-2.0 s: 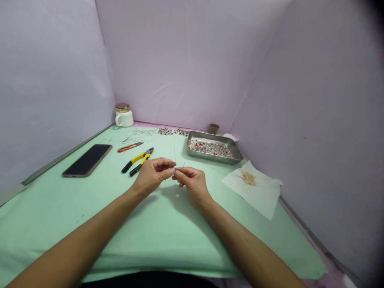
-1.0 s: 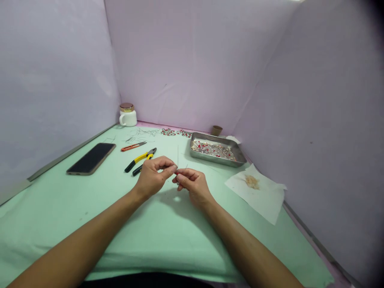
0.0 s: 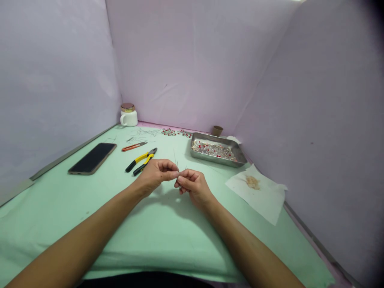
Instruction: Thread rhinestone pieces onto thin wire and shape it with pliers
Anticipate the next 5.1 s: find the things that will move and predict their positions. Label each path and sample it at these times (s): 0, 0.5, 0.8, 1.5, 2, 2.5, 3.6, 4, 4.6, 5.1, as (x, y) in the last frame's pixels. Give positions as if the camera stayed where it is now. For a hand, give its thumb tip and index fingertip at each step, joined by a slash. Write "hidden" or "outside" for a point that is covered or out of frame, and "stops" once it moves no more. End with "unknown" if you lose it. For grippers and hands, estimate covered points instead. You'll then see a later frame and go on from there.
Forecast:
left hand: (179, 174)/(177, 173) (177, 174)/(176, 169) (179, 174)/(182, 174) (175, 172)/(176, 176) (169, 166)/(174, 161) (176, 173)/(179, 175) (174, 173)/(175, 177) (173, 177)/(176, 179) stops
right hand: (178, 179)/(178, 179) (176, 180)/(177, 182) (179, 177)/(180, 180) (178, 175)/(177, 175) (179, 172)/(178, 171) (178, 173)/(180, 171) (187, 172)/(183, 164) (182, 179)/(176, 180) stops

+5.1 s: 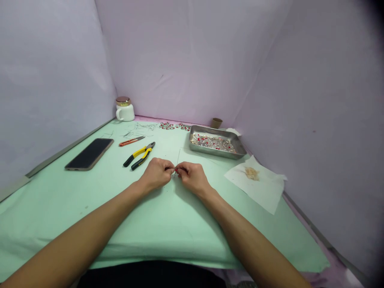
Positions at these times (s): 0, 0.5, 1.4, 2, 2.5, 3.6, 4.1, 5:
thin wire with rhinestones: (175, 170) (175, 169) (179, 165) (182, 166) (182, 171) (178, 164) (178, 169) (171, 163)
left hand: (172, 170)/(176, 174) (172, 170)/(175, 174) (179, 170)/(178, 172) (180, 171)/(181, 169) (181, 177)/(180, 179) (179, 167)/(180, 168) (177, 170)/(179, 174) (172, 159)/(172, 162)
right hand: (181, 171)/(174, 171) (179, 170)/(175, 172) (181, 162)/(179, 164) (185, 159)/(184, 164) (183, 161)/(181, 165) (180, 167)/(179, 170) (182, 163)/(182, 160) (181, 160)/(178, 158)

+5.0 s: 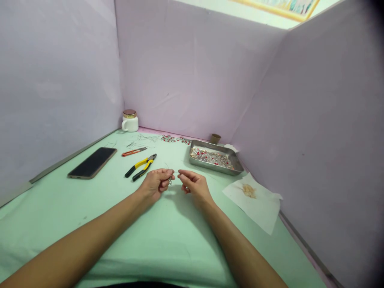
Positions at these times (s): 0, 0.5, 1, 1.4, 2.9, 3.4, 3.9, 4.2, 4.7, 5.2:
thin wire with rhinestones: (172, 177) (170, 176) (188, 159) (188, 165) hidden hidden hidden (192, 164) stops
left hand: (174, 173)/(173, 175) (176, 172)/(174, 176) (192, 155)/(190, 160) (191, 162)/(189, 168) unknown
right hand: (182, 174)/(180, 172) (202, 163)/(202, 167) (219, 141)/(218, 142) (215, 153)/(211, 151) (214, 165)/(210, 164) (228, 156)/(225, 155) (223, 158)/(218, 157) (221, 160)/(216, 159) (220, 161)/(217, 162) (221, 163)/(218, 162)

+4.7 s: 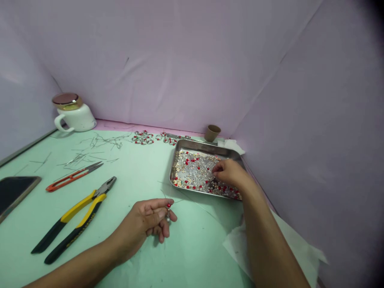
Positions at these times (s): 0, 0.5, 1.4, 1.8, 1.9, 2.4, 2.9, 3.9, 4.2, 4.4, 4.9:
thin wire with rhinestones: (169, 207) (166, 211) (167, 212) (141, 233) (138, 238) (142, 233) (143, 231) (139, 208) (143, 211) (140, 214) (136, 218)
small rhinestone piece: hidden hidden hidden (164, 192) (157, 203) (156, 196) (155, 199) (141, 201) hidden hidden hidden
left hand: (169, 209)/(174, 205) (170, 211)/(173, 212) (171, 212)/(174, 213) (145, 237)/(152, 234) (138, 244)/(146, 243) (143, 239)/(148, 242) (146, 237)/(148, 242) (140, 214)/(143, 192) (142, 219)/(145, 199) (138, 212)/(139, 203) (135, 217)/(134, 225)
right hand: (218, 177)/(213, 176) (219, 182)/(215, 179) (213, 181)/(210, 182) (166, 194)/(167, 189) (156, 203)/(157, 196) (157, 198)/(158, 191) (157, 199)/(157, 192) (145, 211)/(146, 196) (137, 212)/(135, 211) (135, 218)/(132, 218) (137, 219)/(136, 212)

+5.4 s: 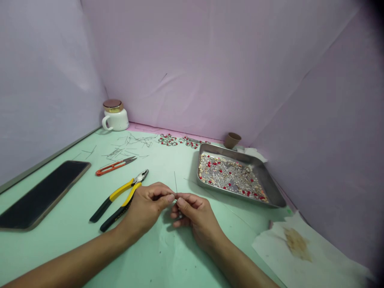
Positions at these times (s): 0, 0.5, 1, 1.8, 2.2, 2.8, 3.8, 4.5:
thin wire with rhinestones: (176, 200) (172, 205) (166, 215) (178, 201) (177, 218) (178, 213) (177, 200) (176, 203)
left hand: (175, 197)/(176, 204) (164, 195)/(171, 200) (160, 183)/(164, 188) (170, 197)/(174, 200) (181, 218)/(176, 220) (177, 207)/(183, 201) (173, 201)/(171, 209) (173, 200)/(176, 206)
right hand: (177, 200)/(172, 199) (170, 205)/(171, 211) (168, 216)/(167, 222) (176, 200)/(176, 206) (176, 227)/(172, 235) (177, 218)/(174, 226) (177, 202)/(173, 206) (176, 205)/(179, 203)

